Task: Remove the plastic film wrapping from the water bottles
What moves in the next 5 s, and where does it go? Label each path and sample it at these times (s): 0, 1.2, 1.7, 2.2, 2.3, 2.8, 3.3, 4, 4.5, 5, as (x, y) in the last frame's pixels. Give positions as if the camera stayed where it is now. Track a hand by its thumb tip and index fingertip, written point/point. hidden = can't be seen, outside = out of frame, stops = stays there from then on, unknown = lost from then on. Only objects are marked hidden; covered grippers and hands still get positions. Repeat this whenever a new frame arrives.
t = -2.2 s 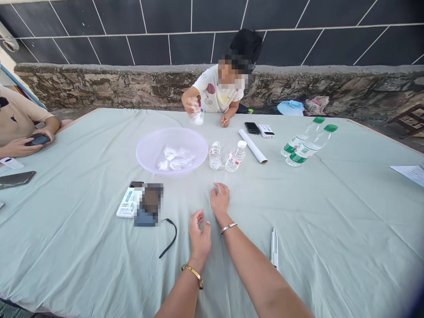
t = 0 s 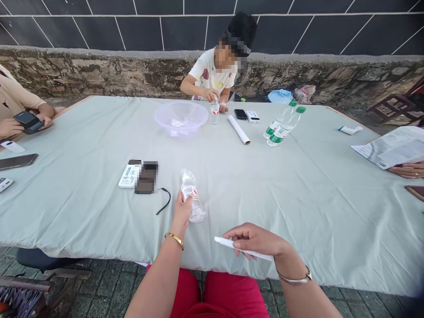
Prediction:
small clear water bottle with red-and-white label: (191, 194) (203, 197) (205, 199) (208, 194) (210, 194) (208, 194) (205, 205) (229, 206) (220, 192) (219, 187)
white utility knife: (243, 248) (238, 206) stops
clear plastic film: (192, 197) (202, 194) (200, 191) (204, 193) (205, 191) (198, 187) (188, 212) (193, 203) (180, 195) (175, 201)
left hand: (193, 194)/(191, 189) (185, 188)/(190, 196) (181, 181)/(185, 190) (197, 192)/(191, 204) (200, 195)/(194, 207) (183, 185)/(184, 196) (176, 183)/(177, 201) (168, 206)/(166, 197) (152, 196)/(151, 201) (171, 196)/(166, 184)
right hand: (232, 245)/(221, 241) (202, 198)/(211, 187) (209, 196)/(210, 190) (212, 196)/(216, 190) (211, 196)/(218, 188) (217, 192)/(217, 185) (207, 202)/(196, 206) (238, 214)/(218, 195) (210, 202)/(214, 188) (211, 193)/(220, 176)

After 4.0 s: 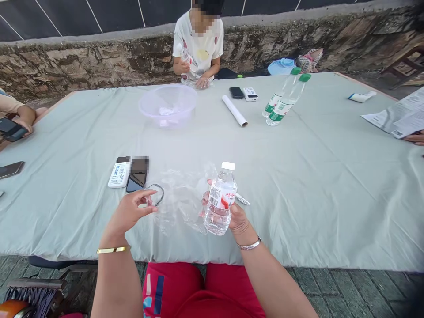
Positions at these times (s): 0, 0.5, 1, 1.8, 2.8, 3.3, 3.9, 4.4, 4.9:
small clear water bottle with red-and-white label: (221, 199) (211, 184) (212, 177) (213, 179) (213, 179) (213, 179) (208, 171) (215, 112) (214, 110)
clear plastic film: (182, 199) (168, 191) (159, 200) (179, 200) (172, 178) hidden hidden hidden hidden
left hand: (156, 205)/(155, 195) (138, 196)/(138, 202) (154, 195)/(150, 182) unknown
right hand: (231, 207)/(209, 188) (201, 196)/(206, 179) (204, 185)/(212, 165) (193, 228)/(185, 229) (192, 222)/(184, 212) (210, 211)/(208, 210) (199, 178)/(209, 169) (209, 123)/(221, 119) (208, 181)/(205, 173)

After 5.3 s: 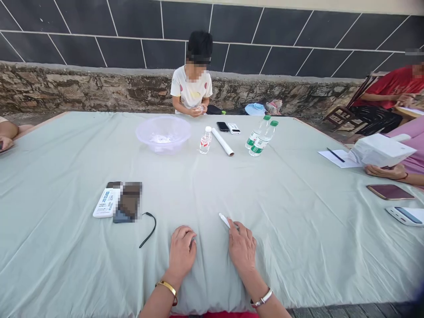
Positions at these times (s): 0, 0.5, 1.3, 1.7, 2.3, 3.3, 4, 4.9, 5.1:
small clear water bottle with red-and-white label: (199, 110) (199, 110) (199, 110) (199, 110) (186, 142) (186, 255) (199, 247) (198, 242) (198, 242)
white utility knife: (231, 227) (240, 226) (240, 226) (240, 226) (240, 226) (240, 226) (202, 207) (233, 225) (233, 225)
clear plastic film: hidden hidden (191, 137) (191, 137) (184, 141) (187, 253) (198, 244) (198, 244) (197, 239)
right hand: (235, 231)/(229, 218) (219, 229)/(217, 214) (210, 207)/(210, 197) (200, 170)/(204, 167) (189, 154)/(199, 150) (200, 246)/(202, 230) (205, 211)/(202, 209) (204, 222)/(199, 213) (197, 234)/(192, 223)

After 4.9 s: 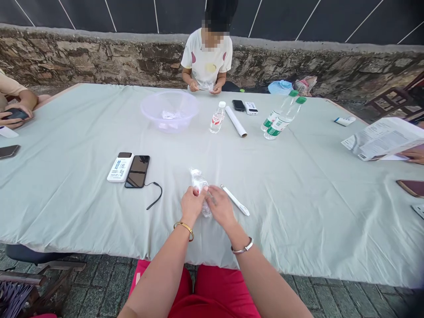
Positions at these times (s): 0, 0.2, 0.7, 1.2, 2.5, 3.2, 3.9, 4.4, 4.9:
small clear water bottle with red-and-white label: (200, 192) (199, 191) (194, 194) (195, 187) (203, 192) (206, 203) (217, 194) (208, 182) (213, 174)
clear plastic film: (199, 191) (199, 190) (194, 196) (188, 187) (205, 192) (175, 201) (184, 198) (171, 185) (166, 193)
left hand: (203, 185)/(196, 196) (195, 186)/(192, 196) (182, 184)/(184, 193) (189, 189)/(185, 201) (174, 178)/(174, 193) (139, 181)/(140, 198) (165, 204)/(162, 185) (146, 192)/(147, 197) (159, 205)/(161, 188)
right hand: (208, 195)/(203, 188) (201, 204)/(196, 195) (196, 194)/(202, 186) (198, 192)/(207, 186) (210, 192)/(197, 192) (208, 208)/(200, 202) (215, 199)/(207, 188) (207, 187)/(206, 174) (204, 180)/(215, 165)

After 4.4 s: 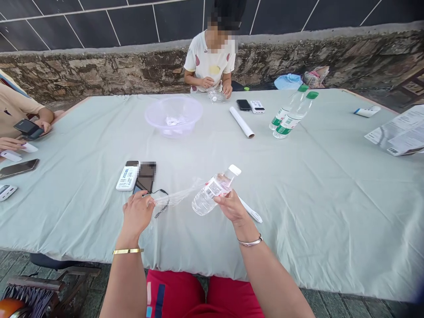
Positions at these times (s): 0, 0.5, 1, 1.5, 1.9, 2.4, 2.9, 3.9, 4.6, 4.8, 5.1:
small clear water bottle with red-and-white label: (213, 95) (213, 95) (213, 95) (213, 95) (213, 95) (213, 95) (213, 95) (213, 95) (213, 95) (213, 95) (204, 115)
small clear water bottle with red-and-white label: (214, 191) (219, 180) (221, 181) (221, 181) (221, 181) (221, 181) (220, 176) (213, 96) stops
clear plastic film: (176, 196) (171, 208) (181, 223) (191, 212) (185, 195) (178, 192) (184, 190) (187, 183) (175, 123) (176, 115) hidden
left hand: (153, 201)/(154, 206) (165, 216)/(167, 197) (177, 216)/(174, 211) (186, 203)/(186, 210) (179, 193)/(177, 192) (176, 186)/(175, 186) (184, 185)/(182, 186) (185, 175)/(183, 178) (170, 116)/(174, 122) (171, 112)/(173, 119) (183, 157)/(182, 157)
right hand: (213, 196)/(212, 181) (210, 187)/(222, 171) (185, 239)/(179, 221) (196, 204)/(197, 198) (187, 208)/(189, 186) (217, 197)/(232, 185) (211, 187)/(223, 181) (211, 170)/(216, 162) (209, 166)/(209, 159) (202, 143)/(213, 135) (204, 143)/(207, 137)

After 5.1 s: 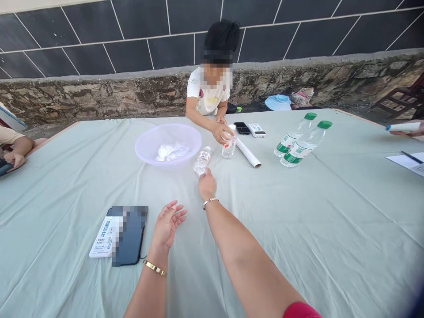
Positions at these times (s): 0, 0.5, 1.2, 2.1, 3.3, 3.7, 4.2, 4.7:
white utility knife: (270, 280) (270, 280) (270, 280) outside (289, 317) stops
clear plastic film: (202, 163) (202, 160) (209, 301) (201, 301) (196, 276) (204, 284) outside (179, 308)
left hand: (176, 203)/(176, 201) (174, 220)/(174, 218) (197, 268)/(203, 268) (200, 273)/(190, 260) (169, 252)/(175, 262) (188, 251)/(187, 262) (203, 284)/(197, 294) (136, 274)/(130, 286)
right hand: (202, 176)/(205, 167) (200, 174)/(199, 167) (239, 300)/(233, 283) outside (209, 263)/(206, 250) (196, 266)/(214, 233) (207, 274)/(227, 240) (235, 291)/(225, 269)

